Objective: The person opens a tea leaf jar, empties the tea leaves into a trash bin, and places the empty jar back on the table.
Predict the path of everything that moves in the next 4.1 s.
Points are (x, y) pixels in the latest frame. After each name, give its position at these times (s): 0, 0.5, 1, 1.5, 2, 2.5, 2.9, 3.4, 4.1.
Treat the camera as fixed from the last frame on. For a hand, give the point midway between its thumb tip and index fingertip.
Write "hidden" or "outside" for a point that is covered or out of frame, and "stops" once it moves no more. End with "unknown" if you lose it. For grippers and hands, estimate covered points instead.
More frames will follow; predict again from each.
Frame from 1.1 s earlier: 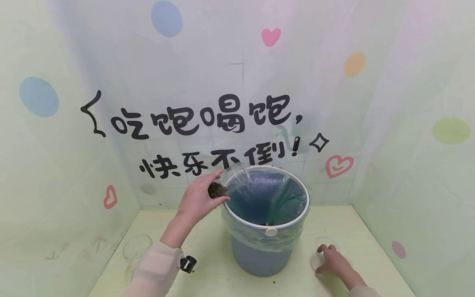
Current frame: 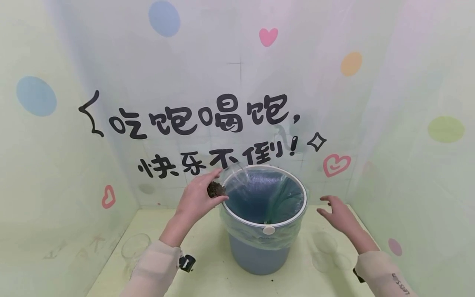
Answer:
right hand: (312, 205) (294, 187) (288, 195) unknown

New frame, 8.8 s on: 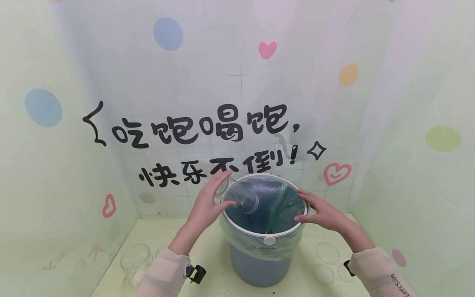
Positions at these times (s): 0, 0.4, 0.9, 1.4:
clear tea leaf jar: (237, 195) (237, 196) (227, 188) (189, 173)
left hand: (226, 187) (226, 189) (214, 185) (187, 179)

